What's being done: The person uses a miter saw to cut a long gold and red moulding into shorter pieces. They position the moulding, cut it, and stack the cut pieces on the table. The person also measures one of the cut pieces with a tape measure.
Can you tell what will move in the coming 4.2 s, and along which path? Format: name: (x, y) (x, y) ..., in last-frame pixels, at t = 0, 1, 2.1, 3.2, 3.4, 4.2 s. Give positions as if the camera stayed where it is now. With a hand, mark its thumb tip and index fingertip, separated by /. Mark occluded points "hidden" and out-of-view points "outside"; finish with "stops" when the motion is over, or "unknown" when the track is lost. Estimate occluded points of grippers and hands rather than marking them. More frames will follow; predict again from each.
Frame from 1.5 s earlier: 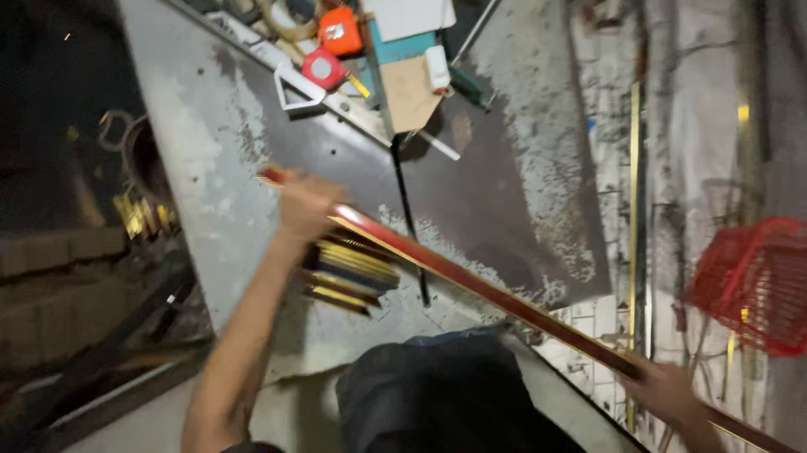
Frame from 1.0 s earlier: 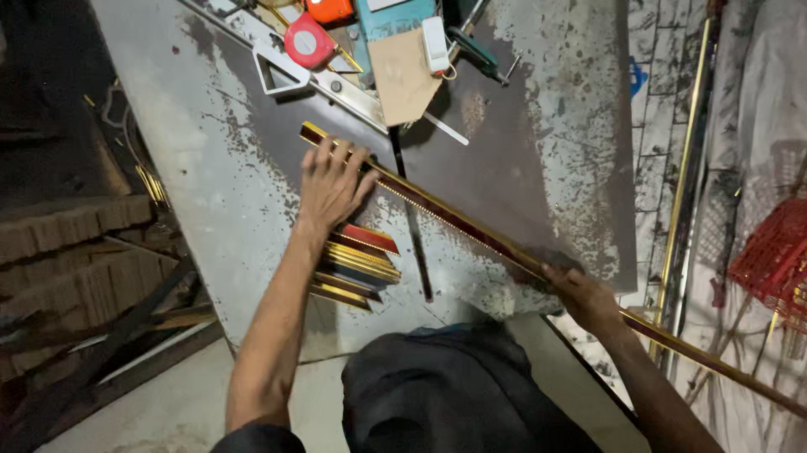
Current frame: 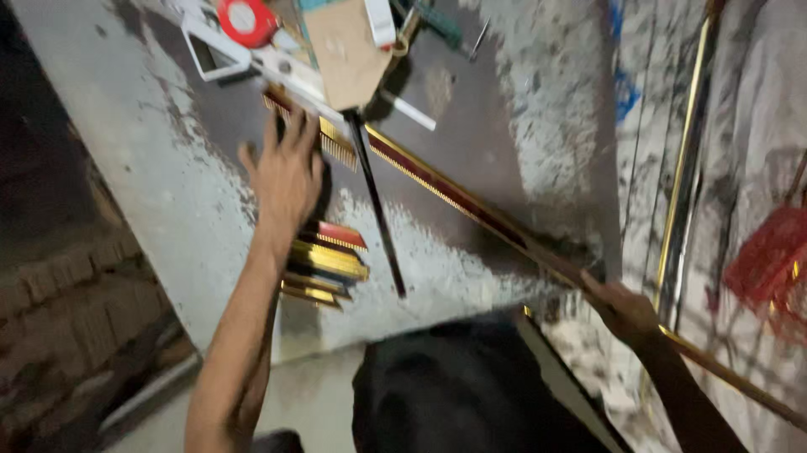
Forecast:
long gold and red moulding: (567, 274) (525, 258) (537, 281) (535, 271) (597, 295) (533, 296)
left hand: (317, 158)/(313, 119) (334, 175)/(330, 141) (333, 193)/(335, 159) (344, 187)/(340, 154) (336, 166)/(334, 135) (364, 218)/(358, 185)
right hand: (594, 305)/(589, 279) (519, 270)/(512, 239) (526, 294)/(518, 271) (497, 267)/(494, 237) (502, 247)/(501, 217) (436, 232)/(430, 223)

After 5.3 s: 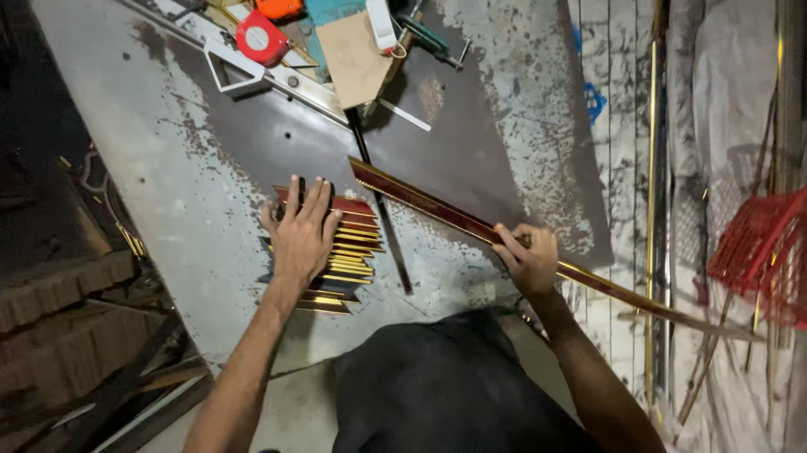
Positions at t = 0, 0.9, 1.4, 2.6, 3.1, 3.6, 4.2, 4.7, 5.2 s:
long gold and red moulding: (549, 262) (545, 261) (510, 260) (511, 250) (509, 242) (513, 253) (536, 267) (517, 253) (586, 275)
stack of cut moulding pieces: (330, 252) (323, 256) (337, 295) (337, 295) (318, 261) (331, 282) (317, 262) (332, 284) (313, 262)
left hand: (334, 211)/(323, 185) (321, 217)/(318, 188) (336, 206)/(329, 177) (323, 181)/(319, 152) (322, 217)/(319, 195) (325, 185)/(320, 156) (320, 214)/(318, 191) (334, 187)/(325, 154) (326, 204)/(320, 180)
right hand: (493, 248)/(498, 226) (499, 254)/(509, 231) (424, 233)/(425, 212) (426, 231)/(424, 204) (491, 249)/(499, 226) (410, 219)/(411, 195) (489, 262)/(488, 233) (447, 244)/(441, 210) (613, 324)/(602, 296)

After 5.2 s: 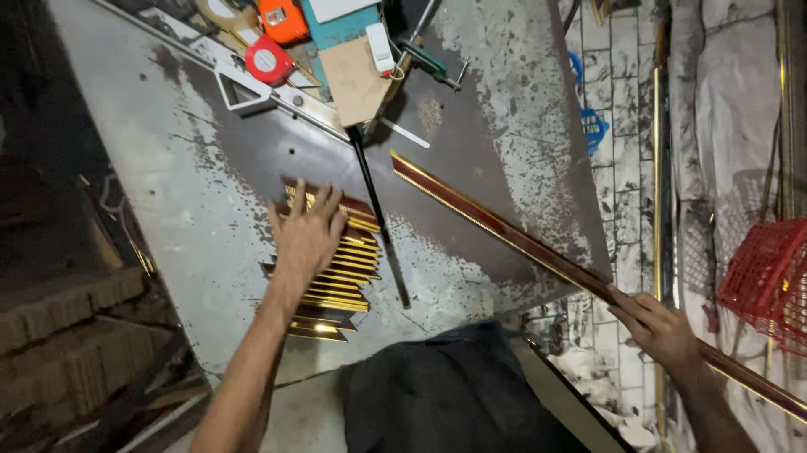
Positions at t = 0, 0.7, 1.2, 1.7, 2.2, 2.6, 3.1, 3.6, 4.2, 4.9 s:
long gold and red moulding: (593, 284) (508, 258) (574, 292) (516, 263) (573, 288) (513, 257) (579, 290) (490, 245) (540, 277) (523, 254)
stack of cut moulding pieces: (328, 264) (338, 290) (328, 268) (337, 294) (326, 271) (335, 294) (324, 273) (334, 294) (323, 271) (325, 281)
left hand: (342, 209)/(336, 186) (338, 191)/(333, 163) (336, 217)/(329, 193) (335, 192)/(334, 166) (333, 216)/(329, 191) (338, 193)/(333, 164) (331, 207)/(330, 185) (342, 191)/(336, 163) (334, 209)/(330, 187) (327, 172)/(322, 153)
right hand: (621, 333)/(609, 304) (544, 302)/(538, 273) (584, 312)/(579, 286) (539, 301)/(530, 272) (583, 305)/(579, 282) (525, 281)/(521, 251) (584, 307)/(586, 284) (505, 266)/(499, 250) (557, 302)/(561, 275) (554, 290)/(560, 260)

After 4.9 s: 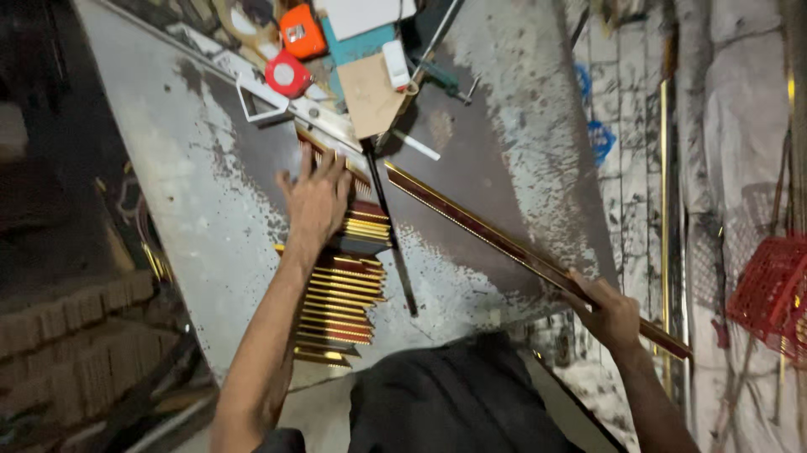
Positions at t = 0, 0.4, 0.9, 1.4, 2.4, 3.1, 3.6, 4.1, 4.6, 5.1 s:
long gold and red moulding: (536, 262) (507, 261) (447, 223) (459, 239) (479, 217) (495, 223) (495, 223) (486, 236) (373, 174) (378, 179)
stack of cut moulding pieces: (340, 284) (344, 282) (343, 293) (343, 280) (345, 257) (343, 265) (342, 266) (345, 270) (347, 288) (347, 288)
left hand: (345, 178)/(341, 160) (345, 202)/(327, 173) (341, 175)/(334, 151) (344, 205)/(336, 181) (334, 284)/(332, 266) (388, 301)/(379, 273) (368, 328)/(367, 303) (337, 283)/(330, 273) (349, 196)/(342, 163) (335, 178)/(331, 150)
right hand: (566, 298)/(573, 268) (538, 290)/(542, 270) (544, 294)/(554, 269) (535, 290)/(540, 267) (486, 256)/(495, 229) (336, 248)/(335, 209) (340, 229)/(338, 200) (531, 272)/(543, 262) (421, 205)/(415, 194) (456, 211)/(454, 209)

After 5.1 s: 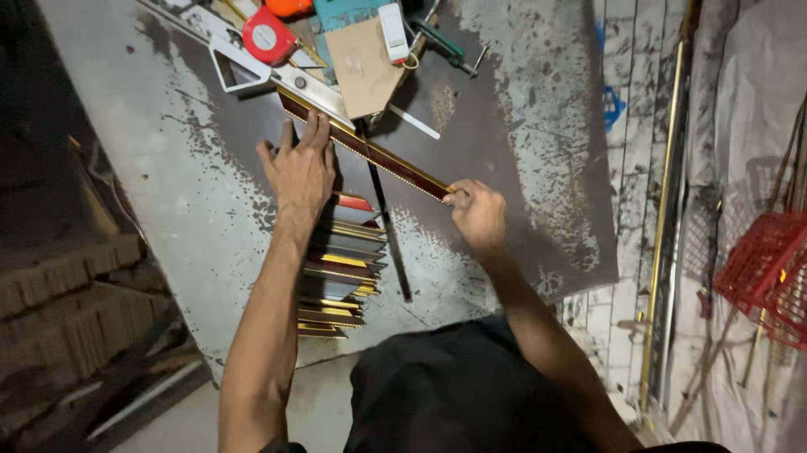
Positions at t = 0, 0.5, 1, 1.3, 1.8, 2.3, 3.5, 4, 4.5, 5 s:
long gold and red moulding: (372, 152) (398, 181) (338, 141) (337, 139) (323, 117) hidden hidden hidden hidden hidden
stack of cut moulding pieces: (338, 267) (334, 254) (334, 267) (334, 267) (334, 267) (315, 245) (325, 264) stops
left hand: (326, 148)/(321, 116) (336, 179)/(328, 153) (326, 171)/(332, 130) (328, 168)/(332, 129) (312, 151)/(321, 104) (355, 296)/(352, 279) (311, 316)/(299, 299) unknown
right hand: (454, 187)/(452, 184) (430, 193)/(432, 189) (397, 168)/(398, 155) (512, 216)/(511, 215) (542, 257)/(543, 246) (340, 195)/(343, 153) (365, 155)/(362, 133) (472, 231)/(471, 217) (545, 348)/(539, 345) (588, 310)/(566, 303)

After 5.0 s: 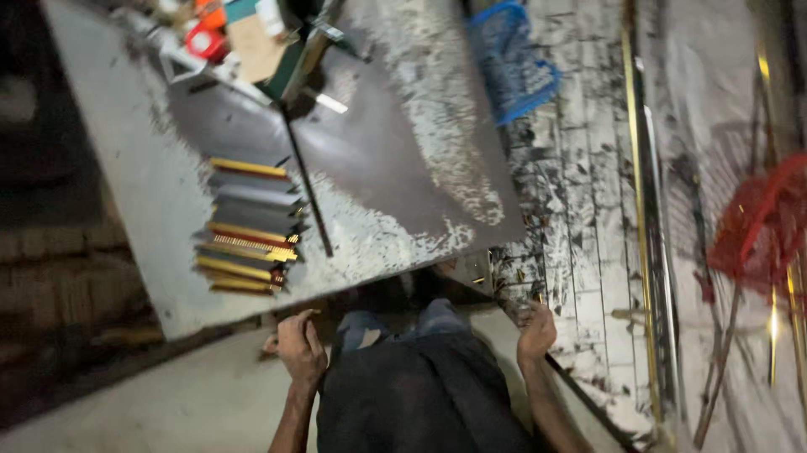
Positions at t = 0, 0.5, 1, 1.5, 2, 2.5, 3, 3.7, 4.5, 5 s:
stack of cut moulding pieces: (252, 226) (252, 226) (273, 222) (267, 220) (261, 219) (283, 233) (277, 227) (269, 232) (268, 229) (273, 233)
left hand: (310, 323)/(312, 313) (202, 295)/(187, 278) (242, 242)/(257, 212) (223, 191)/(243, 168) (258, 230)/(243, 198) (354, 284)/(348, 253) (319, 285)/(318, 269) (279, 204)/(284, 191) (314, 201)/(309, 186) (325, 188)/(321, 170)
right hand: (545, 300)/(527, 296) (431, 263)/(435, 221) (319, 263)/(351, 218) (339, 213)/(373, 178) (326, 202)/(353, 161) (297, 207)/(304, 179) (317, 193)/(321, 175) (479, 164)/(481, 156) (363, 160)/(368, 136) (355, 153)/(359, 121)

